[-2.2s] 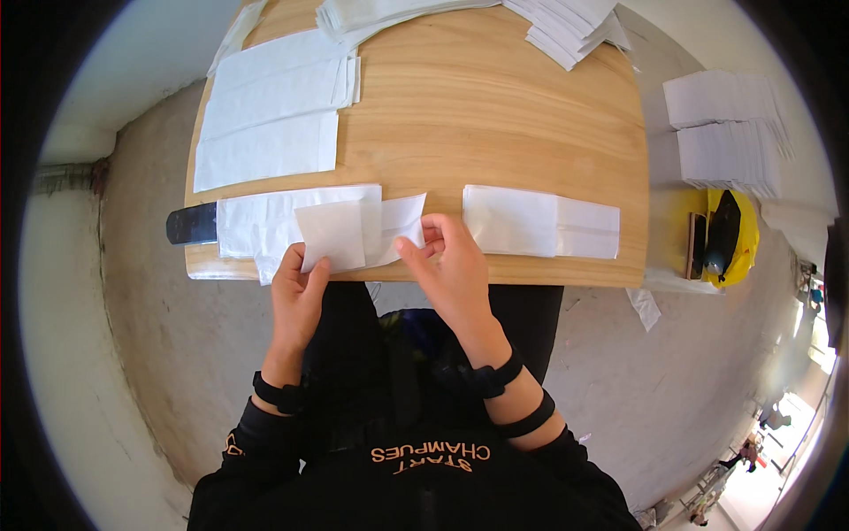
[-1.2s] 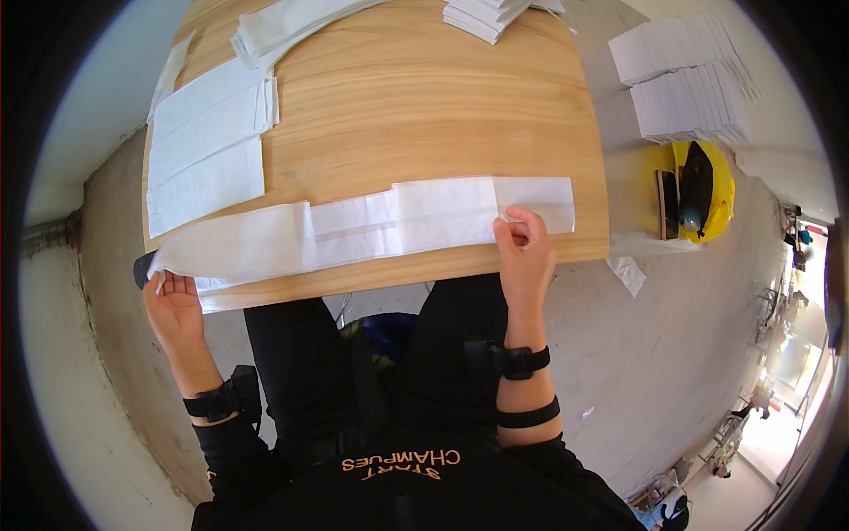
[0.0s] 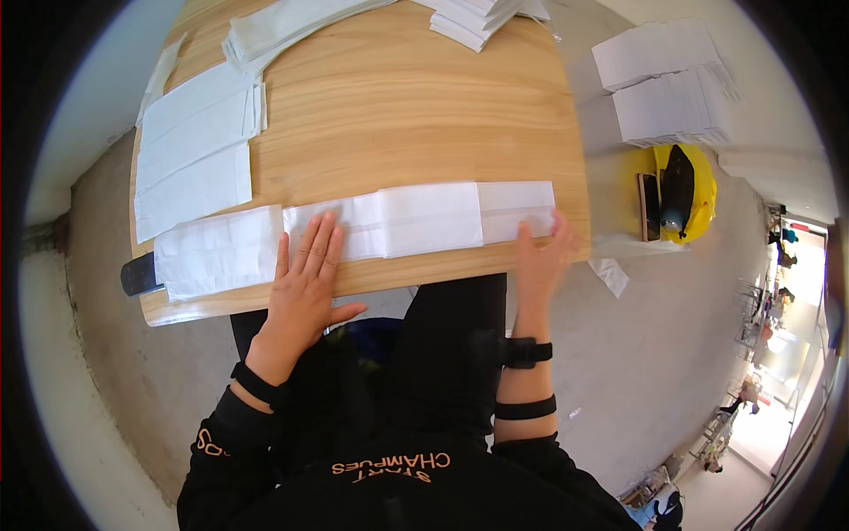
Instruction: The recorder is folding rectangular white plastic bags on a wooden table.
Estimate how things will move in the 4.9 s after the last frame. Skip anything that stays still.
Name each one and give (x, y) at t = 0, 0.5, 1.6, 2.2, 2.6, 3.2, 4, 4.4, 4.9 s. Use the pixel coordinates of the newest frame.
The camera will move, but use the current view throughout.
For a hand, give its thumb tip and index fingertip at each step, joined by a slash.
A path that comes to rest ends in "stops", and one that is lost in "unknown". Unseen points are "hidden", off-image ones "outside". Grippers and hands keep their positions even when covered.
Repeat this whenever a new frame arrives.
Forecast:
white plastic bag: (338, 228) (338, 228) (338, 228) (338, 228) (338, 228) (338, 228) (243, 259) (191, 290) (262, 269)
white plastic bag: (516, 210) (519, 212) (431, 218) (425, 219) (435, 217) (406, 203) (389, 223) (389, 223) (366, 220)
left hand: (357, 312)/(336, 225) (359, 310)/(339, 227) (381, 239)/(384, 224) (380, 250)/(359, 207) (435, 279)/(415, 203) (447, 279)/(422, 206) (174, 266)/(162, 273) (181, 264)/(171, 262) (369, 271)/(340, 225)
right hand: (521, 226)/(549, 215) (542, 220)/(553, 222) (483, 218)/(484, 207) (476, 220)/(475, 198) (478, 221)/(477, 197) (422, 192)/(432, 158) (422, 190)/(439, 154) (387, 213)/(393, 192) (443, 219)/(431, 210)

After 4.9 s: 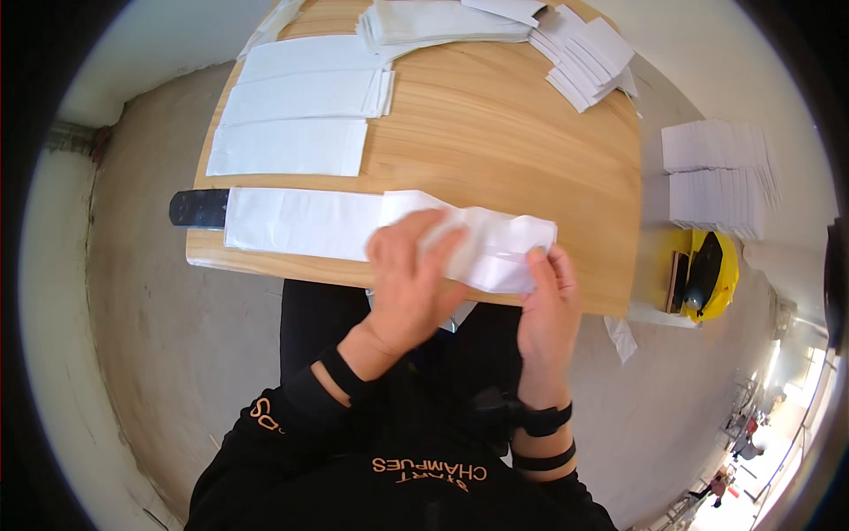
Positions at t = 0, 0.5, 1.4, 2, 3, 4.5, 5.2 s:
white plastic bag: (475, 242) (523, 249) (573, 254) stops
white plastic bag: (455, 231) (436, 222) (448, 230) (449, 227) (505, 235) (510, 244) (512, 243)
left hand: (457, 277)/(460, 229) (427, 257)/(431, 217) (443, 265)/(451, 257) (438, 262)/(447, 254) (509, 283)/(514, 269) (486, 304)/(484, 231) (452, 302)/(454, 238)
right hand: (540, 250)/(528, 240) (609, 257)/(604, 245) (609, 260)/(626, 250) (494, 245)/(494, 231) (528, 241)/(532, 230) (538, 267)/(547, 247) unknown

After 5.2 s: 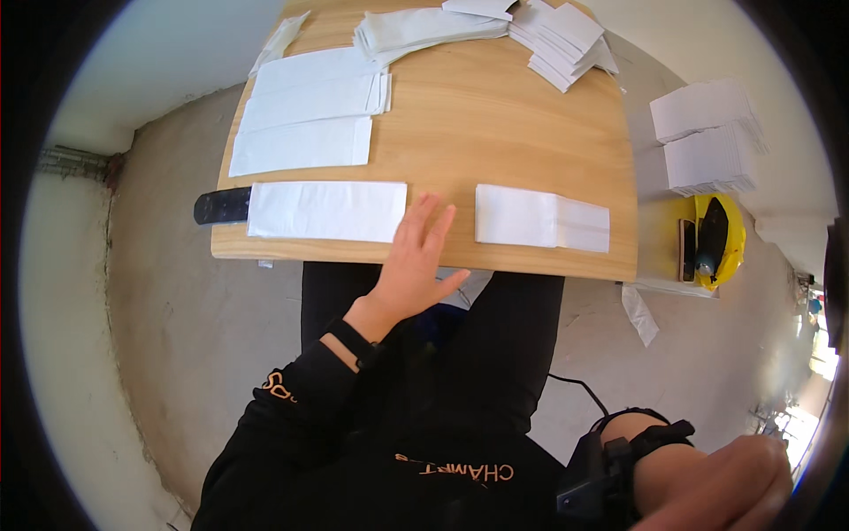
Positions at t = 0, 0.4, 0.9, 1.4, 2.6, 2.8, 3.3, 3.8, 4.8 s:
white plastic bag: (326, 211) (326, 211) (325, 208) (321, 212) (353, 208) (358, 208) (361, 209) (390, 216) (443, 212)
left hand: (461, 274)/(455, 209) (351, 231)/(345, 209) (379, 241)/(385, 230) (367, 239)/(367, 234) (396, 229)/(395, 228) (403, 226)/(402, 226) (412, 233)/(410, 231) (334, 216)/(344, 213) (373, 240)/(364, 189)
right hand: outside outside (519, 433)/(497, 414) (475, 249)/(438, 236) (430, 236)/(435, 228) (414, 241)/(439, 209) (428, 230)/(444, 208) (460, 224)/(463, 216) (558, 235)/(558, 236)

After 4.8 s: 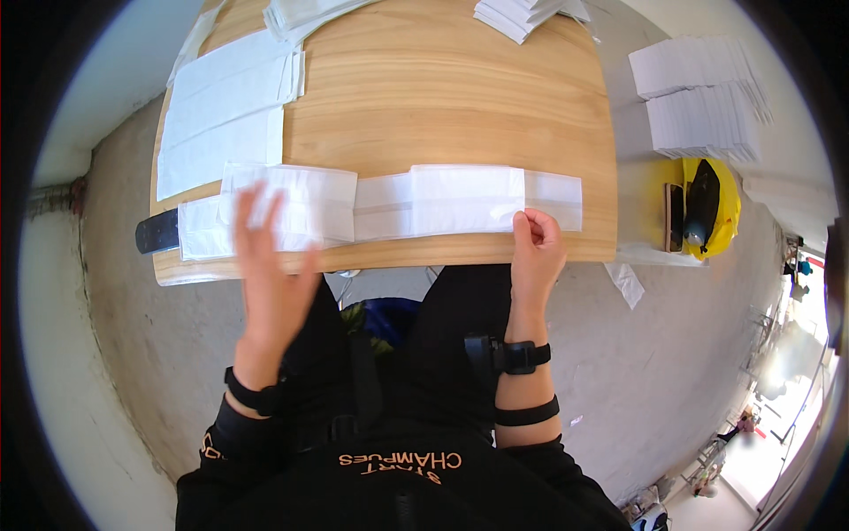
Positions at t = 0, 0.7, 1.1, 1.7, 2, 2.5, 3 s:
white plastic bag: (552, 198) (552, 198) (548, 201) (543, 193) (458, 196) (450, 195) (445, 190)
left hand: (300, 248)/(277, 195) (372, 278)/(359, 201) (365, 280)/(359, 199) (362, 274)/(357, 200) (396, 248)/(385, 193) (410, 252)/(407, 200) (418, 265)/(423, 204)
right hand: (520, 213)/(521, 214) (547, 219)/(576, 211) (554, 217)/(571, 220) (549, 211)/(561, 207) (466, 220)/(475, 212) (456, 224)/(461, 216) (445, 222)/(449, 215)

